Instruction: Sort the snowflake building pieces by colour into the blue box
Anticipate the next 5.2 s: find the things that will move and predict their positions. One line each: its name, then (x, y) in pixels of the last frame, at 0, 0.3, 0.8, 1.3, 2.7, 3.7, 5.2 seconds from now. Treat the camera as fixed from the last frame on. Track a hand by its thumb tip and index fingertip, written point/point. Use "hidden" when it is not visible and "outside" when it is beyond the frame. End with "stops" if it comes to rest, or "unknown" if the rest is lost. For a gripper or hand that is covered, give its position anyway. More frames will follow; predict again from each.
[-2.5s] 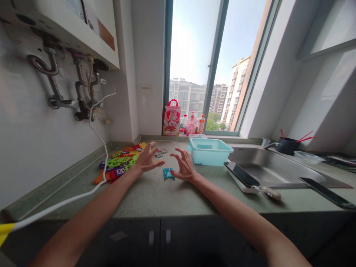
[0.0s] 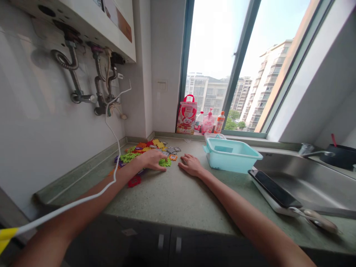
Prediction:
green snowflake piece: hidden hidden (178, 166) (179, 164) (223, 142) (236, 170) (236, 170)
stack of green snowflake pieces: hidden (172, 168) (168, 174) (168, 174) (168, 174) (168, 174) (180, 176)
right hand: (179, 164)/(179, 158) (180, 166)/(175, 161) (181, 169)/(177, 164) (179, 169)/(179, 164) (220, 143)/(225, 141) (179, 171)/(176, 168) (179, 183)/(179, 178)

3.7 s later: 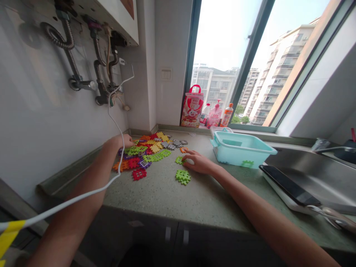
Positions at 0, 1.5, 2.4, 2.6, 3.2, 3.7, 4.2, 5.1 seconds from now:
stack of green snowflake pieces: (182, 177) (186, 170) (186, 163) (187, 161) (236, 135) (234, 136) (233, 134) (232, 137)
left hand: (137, 146)/(132, 146) (176, 160)/(174, 160) (159, 143)/(160, 144) (141, 139)/(141, 140) (153, 146)/(154, 145) (152, 149)/(153, 149) stops
right hand: (185, 165)/(181, 162) (185, 177)/(185, 172) (185, 170)/(184, 164) (189, 166)/(186, 160) (232, 137)/(235, 133) (230, 138)/(235, 136) (230, 135)/(234, 133) (227, 137)/(231, 135)

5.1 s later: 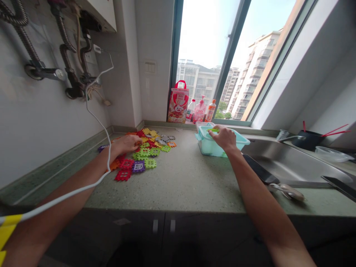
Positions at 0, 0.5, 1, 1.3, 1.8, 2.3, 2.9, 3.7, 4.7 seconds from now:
green snowflake piece: (165, 148) (165, 148) (165, 148) (165, 148) (174, 151) (165, 157) (182, 141) hidden hidden
left hand: (137, 146)/(141, 146) (138, 146)/(142, 146) (139, 146)/(142, 146) (144, 147)/(147, 148) (154, 153)/(156, 152) (154, 153)/(157, 151) (153, 153)/(156, 150) (153, 153)/(157, 150) (153, 149)/(154, 149)
right hand: (209, 131)/(213, 130) (211, 131)/(213, 130) (176, 151)/(173, 146) (170, 158)/(168, 148) (176, 154)/(176, 152) (169, 162)/(167, 158) (184, 145)/(183, 141) (209, 133)/(212, 136) (166, 168)/(165, 163)

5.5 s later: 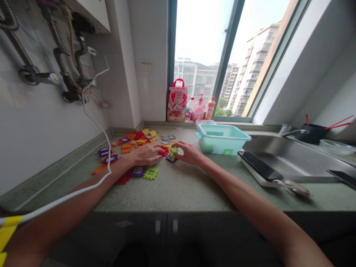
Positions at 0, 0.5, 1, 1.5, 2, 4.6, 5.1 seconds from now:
green snowflake piece: (173, 151) (177, 152) (196, 128) hidden hidden hidden hidden
small bunch of green snowflake pieces: (151, 174) (151, 174) (151, 174) (151, 174) (151, 174) (148, 162) (148, 164)
left hand: (162, 158)/(166, 155) (150, 159)/(148, 157) (159, 162)/(156, 160) (150, 156)/(146, 157) (147, 157)/(139, 156) unknown
right hand: (174, 154)/(171, 148) (177, 156)/(176, 153) (197, 132)/(196, 127) (205, 128)/(207, 129) (174, 159)/(176, 162) (152, 165)/(148, 157) (152, 169)/(149, 162)

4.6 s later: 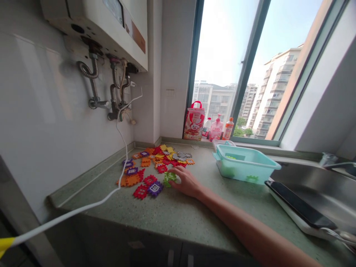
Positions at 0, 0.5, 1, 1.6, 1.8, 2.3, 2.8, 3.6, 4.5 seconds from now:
small bunch of green snowflake pieces: (169, 178) (169, 179) (187, 167) (211, 151) (234, 144) hidden hidden hidden hidden
right hand: (169, 181)/(166, 172) (169, 185)/(166, 177) (168, 184)/(168, 177) (208, 155)/(207, 149) (230, 145)/(233, 140) (233, 146)/(235, 146) (186, 176)/(183, 167) (192, 176)/(188, 172) (249, 159)/(244, 152)

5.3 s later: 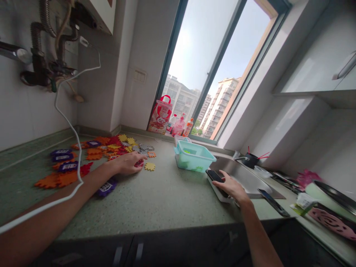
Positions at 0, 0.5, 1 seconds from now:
right hand: (214, 180)/(219, 171) (194, 174)/(195, 161) (155, 169)/(155, 162)

